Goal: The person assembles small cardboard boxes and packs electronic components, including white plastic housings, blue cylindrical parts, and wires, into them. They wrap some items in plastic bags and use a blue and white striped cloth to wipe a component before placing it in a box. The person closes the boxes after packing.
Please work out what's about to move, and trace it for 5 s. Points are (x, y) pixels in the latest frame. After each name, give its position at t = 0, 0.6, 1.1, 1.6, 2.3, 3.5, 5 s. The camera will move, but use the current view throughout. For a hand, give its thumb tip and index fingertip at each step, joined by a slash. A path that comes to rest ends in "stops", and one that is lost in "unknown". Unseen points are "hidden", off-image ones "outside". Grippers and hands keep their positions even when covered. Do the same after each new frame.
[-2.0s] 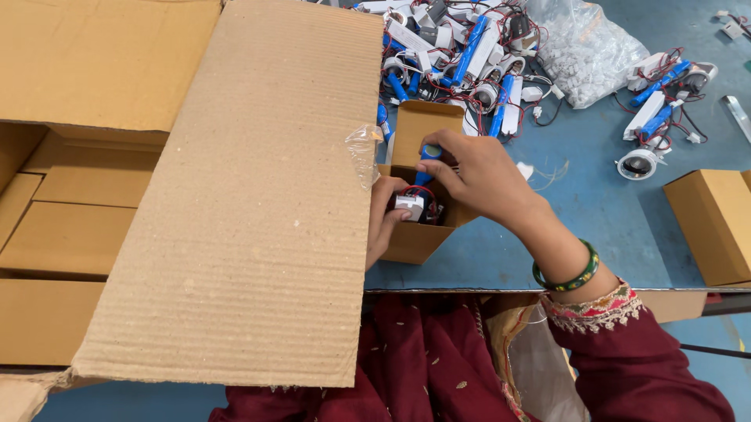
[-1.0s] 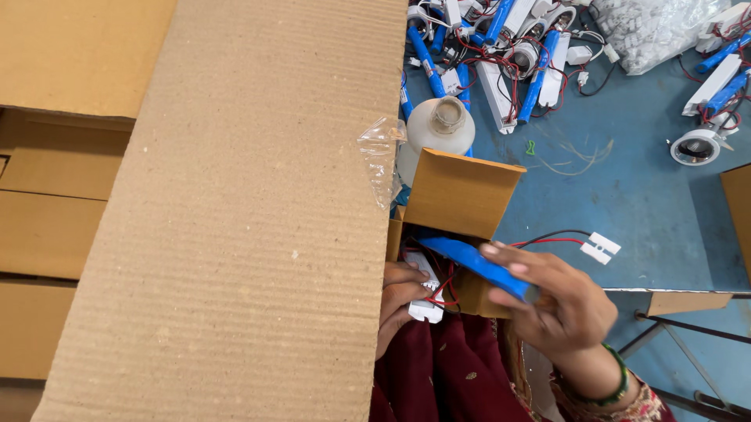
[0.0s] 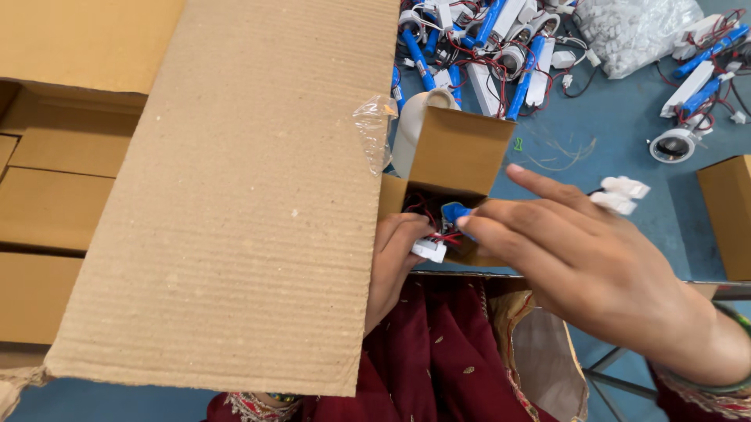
small brown cardboard box: (446, 197) (447, 176) (441, 170) (443, 182) (446, 176) (442, 177) (441, 174)
blue cylindrical battery: (459, 218) (445, 165) (463, 156) (450, 151) (451, 157) (460, 153) (468, 139)
white plastic housing with wires: (428, 249) (436, 203) (453, 192) (448, 191) (445, 190) (446, 184) (446, 176)
left hand: (417, 256)/(425, 228) (425, 220)/(428, 183) (436, 215)/(451, 176) (438, 207)/(447, 178) (445, 198)/(440, 180) (461, 196)/(455, 170) (441, 167)/(442, 156)
right hand: (505, 253)/(471, 218) (457, 195)/(426, 161) (471, 171)/(473, 154) (452, 162)/(459, 134) (456, 164)/(455, 149) (528, 170)/(531, 155) (469, 167)/(466, 168)

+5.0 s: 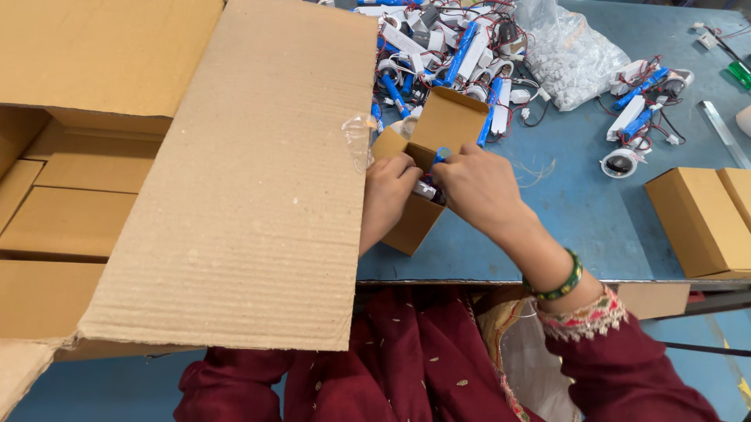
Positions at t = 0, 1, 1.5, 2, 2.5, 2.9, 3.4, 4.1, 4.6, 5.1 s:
small brown cardboard box: (420, 188) (416, 191) (452, 251) (453, 228) (433, 207) (442, 200) (438, 196) (435, 206) (447, 208) (444, 206)
blue cylindrical battery: (441, 157) (420, 170) (447, 253) (446, 226) (425, 208) (430, 208) (437, 208) (427, 221) (440, 231) (436, 232)
white plastic housing with wires: (425, 189) hidden hidden (421, 220) (397, 197) (430, 197) (432, 222) (396, 204) (414, 214) (414, 210)
left hand: (420, 181)/(420, 172) (403, 182)/(405, 175) (419, 265)/(418, 263) (417, 231)/(424, 225) (406, 211)/(414, 203) (426, 226)/(446, 210) (440, 259)/(446, 252) (416, 208)/(399, 208) (428, 241)/(418, 227) (415, 232)/(422, 221)
right hand: (444, 181)/(442, 182) (405, 233)/(428, 178) (420, 288)/(440, 244) (412, 275)/(434, 234) (402, 257)/(429, 216) (406, 260)/(433, 215) (421, 259)/(429, 233) (405, 258)/(428, 217) (420, 266)/(434, 243) (411, 258)/(428, 229)

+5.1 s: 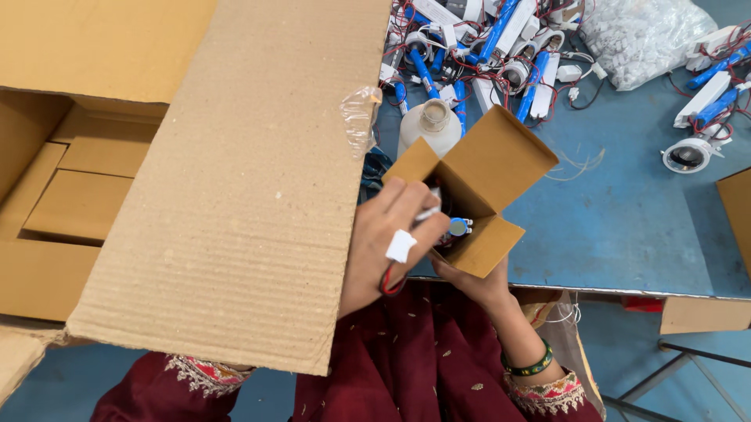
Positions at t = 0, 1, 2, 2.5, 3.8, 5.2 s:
small brown cardboard box: (469, 199) (471, 195) (458, 185) (452, 186) (447, 183) (443, 185)
blue cylindrical battery: (458, 227) (461, 221) (459, 191) (453, 182) (461, 173) (456, 175)
white plastic housing with wires: (428, 207) (438, 218) (442, 170) (444, 154) (431, 158) (424, 163)
left hand: (428, 233)/(437, 221) (441, 223)/(448, 192) (441, 153)/(444, 146) (438, 149)/(442, 116) (441, 127)/(437, 102) (389, 170)/(378, 143)
right hand: (429, 253)/(449, 223) (431, 254)/(449, 221) (436, 235)/(470, 187) (433, 229)/(471, 176) (445, 223)/(464, 174) (459, 219)/(510, 151)

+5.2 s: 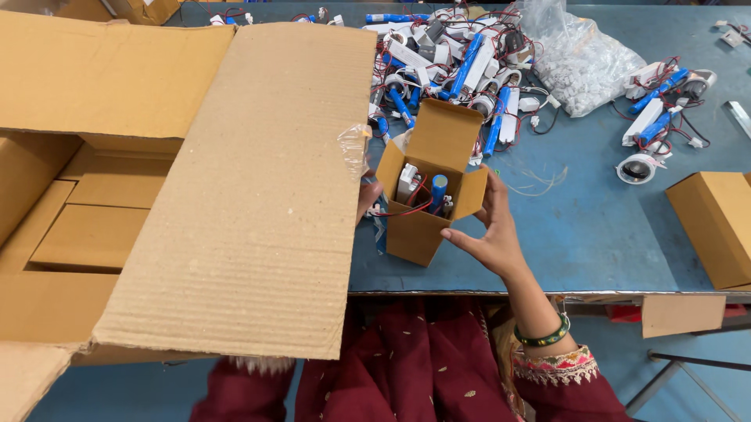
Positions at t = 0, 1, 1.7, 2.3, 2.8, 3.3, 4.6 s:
small brown cardboard box: (426, 202) (431, 202) (430, 203) (431, 205) (440, 216) (450, 216) (483, 248)
white plastic housing with wires: (407, 183) (410, 176) (414, 185) (420, 204) (417, 205) (415, 206) hidden
left hand: (376, 190)/(364, 167) (404, 187)/(406, 186) (403, 189)/(408, 185) (431, 193)/(428, 173) (435, 232)/(448, 224) (447, 232)/(450, 221) (461, 259)/(457, 242)
right hand: (444, 232)/(483, 168) (441, 229)/(477, 172) (440, 229)/(478, 171) (438, 235)/(477, 176) (434, 271)/(460, 208) (441, 275)/(471, 218) (446, 291)/(467, 257)

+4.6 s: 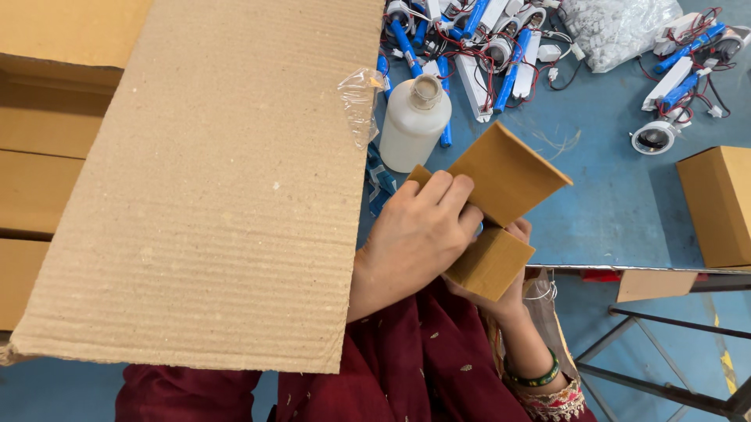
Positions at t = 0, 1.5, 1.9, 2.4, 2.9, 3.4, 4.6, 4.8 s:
small brown cardboard box: (487, 217) (452, 164) (457, 157) (460, 155) (438, 161) (447, 175) (439, 182) (439, 182)
left hand: (466, 230)/(464, 212) (460, 176)/(470, 152) (461, 159)/(467, 156) (465, 159)/(474, 153) (380, 105)/(384, 80) (447, 149)/(451, 115) (439, 180)/(449, 152) (439, 191)/(451, 170)
right hand: (442, 259)/(469, 225) (440, 218)/(480, 162) (442, 211)/(481, 152) (446, 204)/(500, 147) (444, 199)/(483, 148) (481, 162)/(494, 138) (461, 173)/(468, 156) (461, 183)/(464, 168)

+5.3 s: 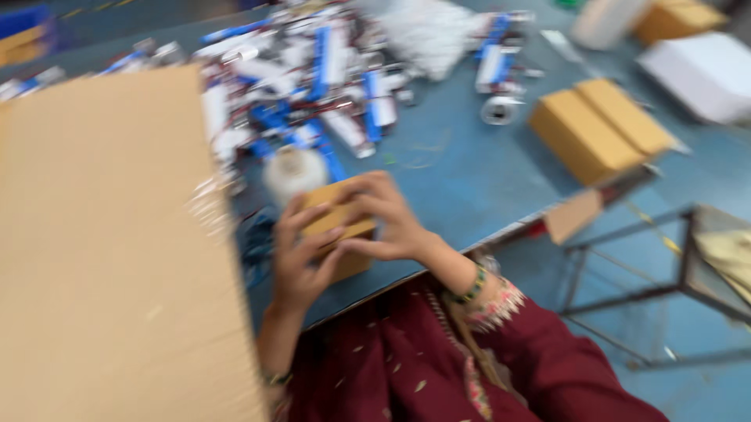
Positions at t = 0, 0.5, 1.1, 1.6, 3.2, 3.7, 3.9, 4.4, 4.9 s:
small brown cardboard box: (338, 229) (389, 206) (551, 176) (550, 154) hidden hidden (544, 145) stops
small brown cardboard box: outside outside outside outside outside outside outside (310, 332) (423, 335)
left hand: (346, 247)/(340, 232) (326, 266)/(308, 235) (394, 259)/(391, 244) (399, 255)/(395, 245) unknown
right hand: (339, 246)/(340, 216) (416, 195)/(425, 147) (596, 201)/(585, 204) (610, 160)/(629, 190) (378, 240)/(384, 214) (376, 250)/(378, 226) (373, 253)/(374, 230) (358, 251)/(361, 231) (392, 239)/(396, 226)

